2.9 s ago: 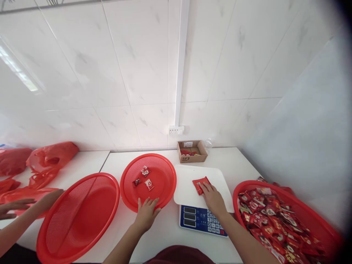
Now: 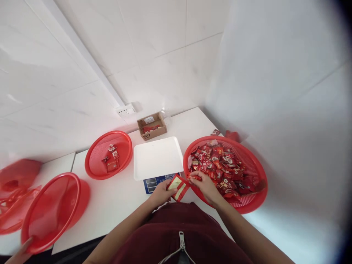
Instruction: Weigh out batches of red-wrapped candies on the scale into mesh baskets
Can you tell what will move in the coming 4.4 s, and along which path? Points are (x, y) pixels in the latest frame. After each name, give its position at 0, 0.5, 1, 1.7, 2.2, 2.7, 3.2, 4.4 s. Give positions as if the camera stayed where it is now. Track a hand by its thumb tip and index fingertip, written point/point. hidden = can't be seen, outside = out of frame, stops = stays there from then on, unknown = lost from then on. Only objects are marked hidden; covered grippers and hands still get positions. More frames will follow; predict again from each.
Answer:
red packet with yellow stripes: (178, 188) (155, 163) (154, 169) (150, 164) stops
small orange-red candy: (193, 177) (195, 176) (182, 177) (166, 154) stops
left hand: (179, 189)/(177, 186) (152, 163)/(154, 165) (152, 171)/(151, 170) (143, 167)/(143, 158) (139, 195)/(142, 183) (159, 196)/(162, 185) (171, 198)/(175, 188) (179, 206)/(183, 197)
right hand: (189, 178)/(190, 176) (191, 177)/(192, 173) (178, 178)/(178, 172) (161, 197)/(170, 190) (195, 194)/(199, 187) (219, 186)/(224, 175) (218, 176)/(218, 168) (223, 165)/(223, 162)

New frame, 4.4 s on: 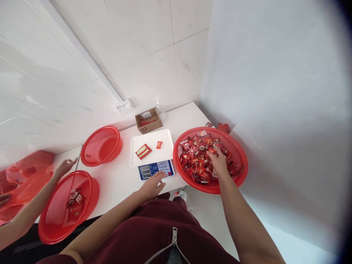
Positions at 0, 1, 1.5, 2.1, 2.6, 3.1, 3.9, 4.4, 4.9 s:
dark red snack packet: (213, 152) (149, 172) (125, 172) (126, 165) (135, 154) stops
red wrapped candy: hidden (144, 164) (128, 162) (125, 149) stops
small red candy: hidden hidden hidden (158, 169) (162, 173) (155, 172) (160, 156) (163, 153) hidden
left hand: (164, 184)/(169, 178) (156, 174)/(159, 167) (131, 171)/(137, 165) (133, 163)/(137, 159) (129, 167)/(129, 167) (126, 170)/(127, 170) (124, 174)/(128, 173) (122, 177)/(125, 176) (124, 177)/(128, 176)
right hand: (207, 152)/(209, 149) (155, 163)/(157, 163) (149, 155)/(150, 156) (157, 165)/(158, 162) (162, 171)/(162, 167) (154, 169)/(155, 166) (158, 157)/(157, 152) (160, 153)/(164, 151) (189, 160)/(203, 155)

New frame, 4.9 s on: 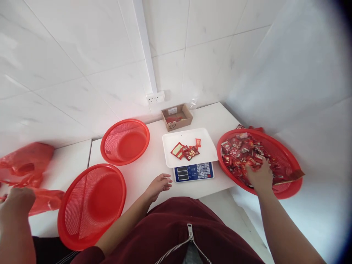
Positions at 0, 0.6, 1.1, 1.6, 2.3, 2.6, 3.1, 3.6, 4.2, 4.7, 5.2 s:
red mesh basket: (125, 142) (125, 142) (125, 142) (125, 142) (131, 138) (139, 142) stops
small orange-red candy: (198, 142) (190, 145) hidden hidden hidden hidden hidden hidden hidden hidden hidden
dark red snack packet: (190, 153) (190, 153) (190, 153) (190, 153) (190, 153) (190, 153) (193, 155) (170, 140) (138, 151) stops
left hand: (171, 179)/(170, 177) (159, 180)/(160, 178) (160, 183)/(160, 181) (150, 176)/(148, 168) (143, 161)/(140, 153) (149, 167)/(148, 157) (152, 178)/(150, 167) (154, 183)/(154, 172) (163, 172)/(165, 164) (166, 175)/(167, 166) (163, 171)/(162, 161)
right hand: (245, 162)/(257, 157) (185, 147)/(189, 139) (178, 156)/(178, 148) (221, 162)/(223, 156) (238, 194)/(242, 187) (225, 181)/(227, 174) (199, 159)/(191, 151) (186, 145)/(187, 134) (236, 191)/(236, 189) (239, 185)/(238, 181) (229, 181)/(228, 177)

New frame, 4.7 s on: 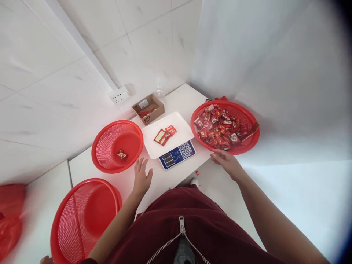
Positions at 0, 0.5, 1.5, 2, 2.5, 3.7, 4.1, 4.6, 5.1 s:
red packet with yellow stripes: (162, 137) (162, 137) (161, 139) (170, 127) (142, 132) (122, 149) stops
left hand: (150, 169)/(149, 160) (146, 166)/(143, 157) (141, 178)/(137, 169) (145, 176)/(146, 168) (147, 175)/(147, 167) (152, 171)/(153, 164) (178, 156)/(180, 150) (215, 144)/(215, 127) (215, 140)/(218, 134)
right hand: (212, 153)/(212, 150) (203, 153)/(203, 150) (160, 146)/(158, 137) (166, 130)/(167, 127) (137, 129)/(137, 126) (180, 116)/(180, 109) (217, 136)/(212, 132) (228, 144)/(223, 128) (229, 143)/(222, 130)

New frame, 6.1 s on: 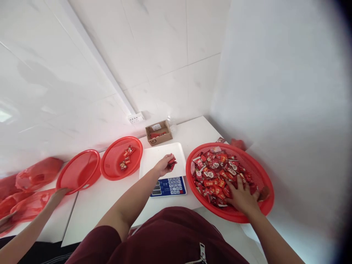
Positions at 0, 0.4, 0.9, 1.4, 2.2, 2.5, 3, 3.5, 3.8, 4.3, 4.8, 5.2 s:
red and white wrapped candy: (172, 162) (166, 157) stops
red candy with white lettering: (170, 167) (161, 165) stops
red square wrapped candy: hidden hidden (149, 167) (153, 149) stops
red and black wrapped candy: hidden hidden hidden hidden (208, 177) (179, 165) (171, 165) stops
red wrapped candy: hidden hidden hidden hidden hidden hidden hidden hidden (175, 192) (175, 184) (158, 171) (158, 171)
handful of red candies: hidden hidden hidden hidden hidden hidden hidden (225, 188) (191, 194) (197, 197) (232, 204) (229, 209)
left hand: (176, 155)/(175, 157) (160, 163)/(159, 158) (146, 163)/(147, 160) (146, 170)/(149, 169) (139, 181)/(144, 178) (151, 182)/(154, 181) (144, 185)/(147, 182) (152, 185)/(155, 183) (176, 190)/(178, 192) (175, 183)/(173, 186) (157, 165)/(152, 161) (161, 155)/(154, 148)
right hand: (228, 196)/(227, 180) (225, 190)/(228, 178) (206, 193)/(208, 185) (207, 194)/(210, 184) (204, 176)/(204, 178) (179, 163)/(181, 158) (203, 190)/(203, 181) (222, 178)/(217, 177) (188, 183)/(185, 183) (194, 187)/(189, 184) (231, 188)/(225, 187) (229, 195)/(222, 193)

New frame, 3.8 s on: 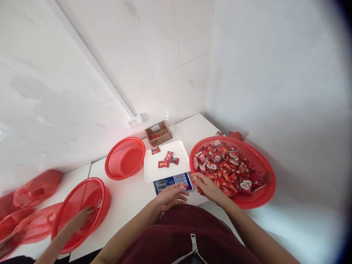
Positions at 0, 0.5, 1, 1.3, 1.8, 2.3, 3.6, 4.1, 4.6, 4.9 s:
red square wrapped candy: (156, 150) (156, 150) (156, 150) (156, 151) (160, 153) (163, 157) stops
red wrapped candy: (183, 188) (181, 180) (163, 171) (163, 171) (163, 171) (163, 171) (163, 171) (163, 171) (167, 167) (165, 165)
handful of red candies: (199, 188) (204, 190) (238, 193) (237, 197) (226, 203) (212, 205) hidden hidden hidden hidden
left hand: (184, 185)/(185, 187) (182, 179)/(180, 183) (161, 165)/(155, 161) (164, 154)/(156, 149) (176, 161)/(171, 152) (170, 170)/(174, 162) (144, 186)/(142, 177) (156, 180)/(155, 168) (166, 172)/(167, 166) (163, 169)/(163, 169)
right hand: (195, 176)/(192, 178) (201, 180)/(195, 178) (236, 177)/(230, 177) (235, 183)/(228, 183) (224, 186)/(220, 186) (207, 189)/(207, 188) unknown

